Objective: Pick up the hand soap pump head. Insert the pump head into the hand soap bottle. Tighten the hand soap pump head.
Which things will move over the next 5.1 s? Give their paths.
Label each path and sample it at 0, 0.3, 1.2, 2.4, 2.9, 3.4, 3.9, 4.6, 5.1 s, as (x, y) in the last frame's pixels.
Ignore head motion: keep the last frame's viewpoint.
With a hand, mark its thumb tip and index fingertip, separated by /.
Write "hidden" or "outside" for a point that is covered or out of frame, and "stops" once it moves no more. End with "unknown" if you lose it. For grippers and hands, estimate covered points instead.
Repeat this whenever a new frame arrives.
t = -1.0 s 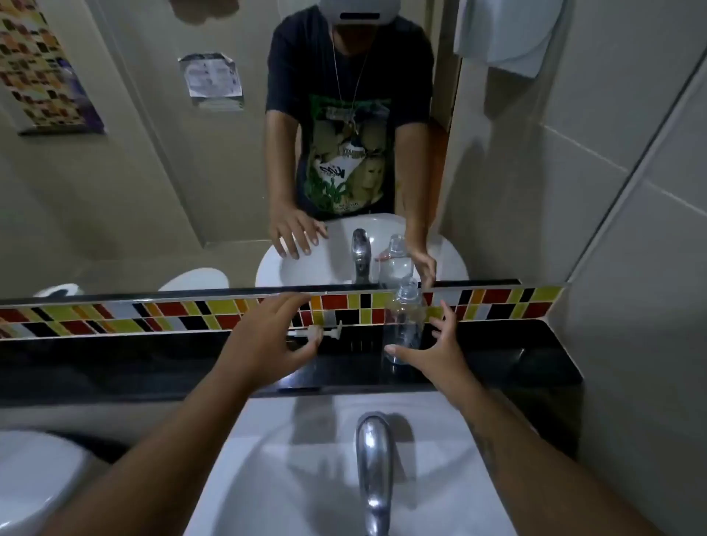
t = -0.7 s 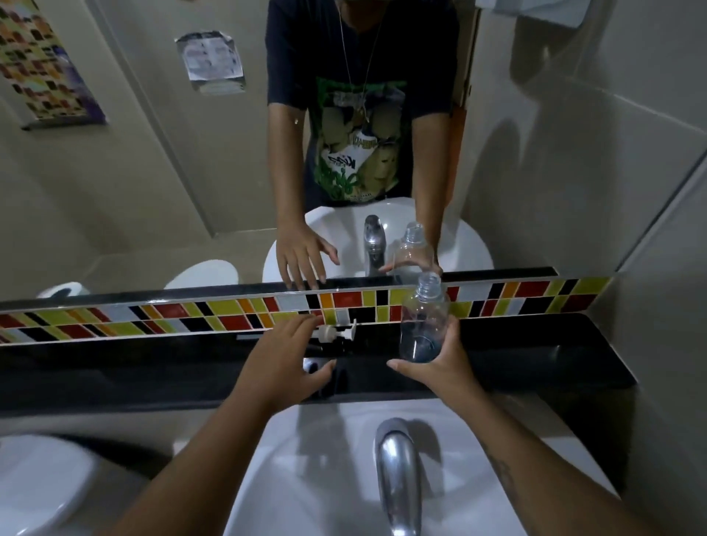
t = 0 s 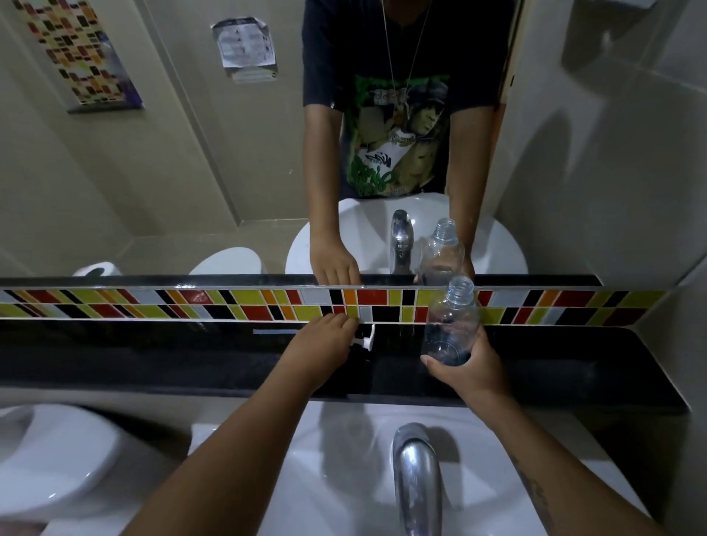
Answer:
white soap pump head with tube: (356, 338) (361, 277) (392, 162) (467, 271) stops
left hand: (352, 338)/(357, 320) (366, 287)/(365, 264) (404, 168)/(395, 165) (475, 290)/(468, 272) (474, 295)/(471, 275) (462, 298)/(459, 267) (464, 297)/(450, 273) (468, 292)/(472, 274) (462, 297)/(461, 276)

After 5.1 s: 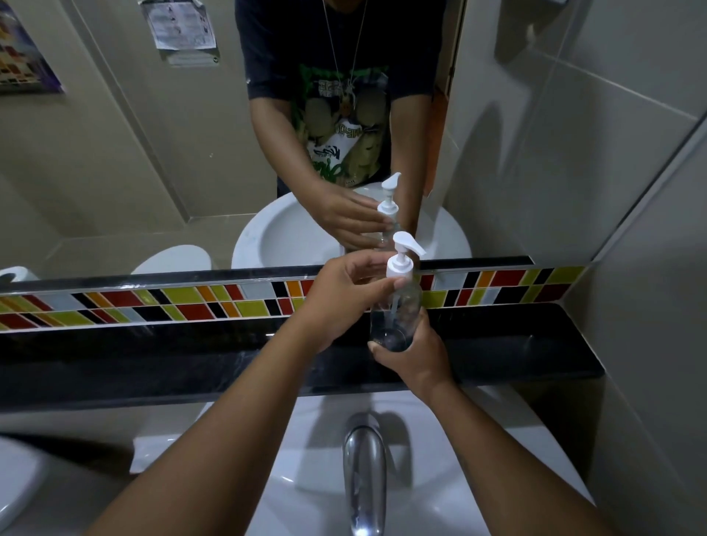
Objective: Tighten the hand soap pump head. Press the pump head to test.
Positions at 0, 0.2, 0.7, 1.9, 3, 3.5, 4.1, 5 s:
white soap pump head with tube: (401, 259) (399, 261) (400, 261) (384, 263) (380, 264) (362, 254) stops
clear plastic soap bottle: (395, 313) (400, 316) (395, 315) (391, 317) (379, 314) (364, 308) (360, 308) (359, 309)
left hand: (401, 281)/(400, 260) (421, 282)/(395, 259) (411, 280)/(398, 266) (404, 273)/(386, 265) (396, 350)/(367, 313) (372, 344)/(353, 306) (370, 341)/(351, 304) (356, 346)/(340, 315)
right hand: (367, 345)/(402, 304) (366, 345)/(399, 303) (367, 344)/(400, 303) (362, 349)/(382, 313) (411, 265)/(405, 216) (383, 240)/(362, 218) (367, 236)/(359, 221) (370, 352)/(380, 313)

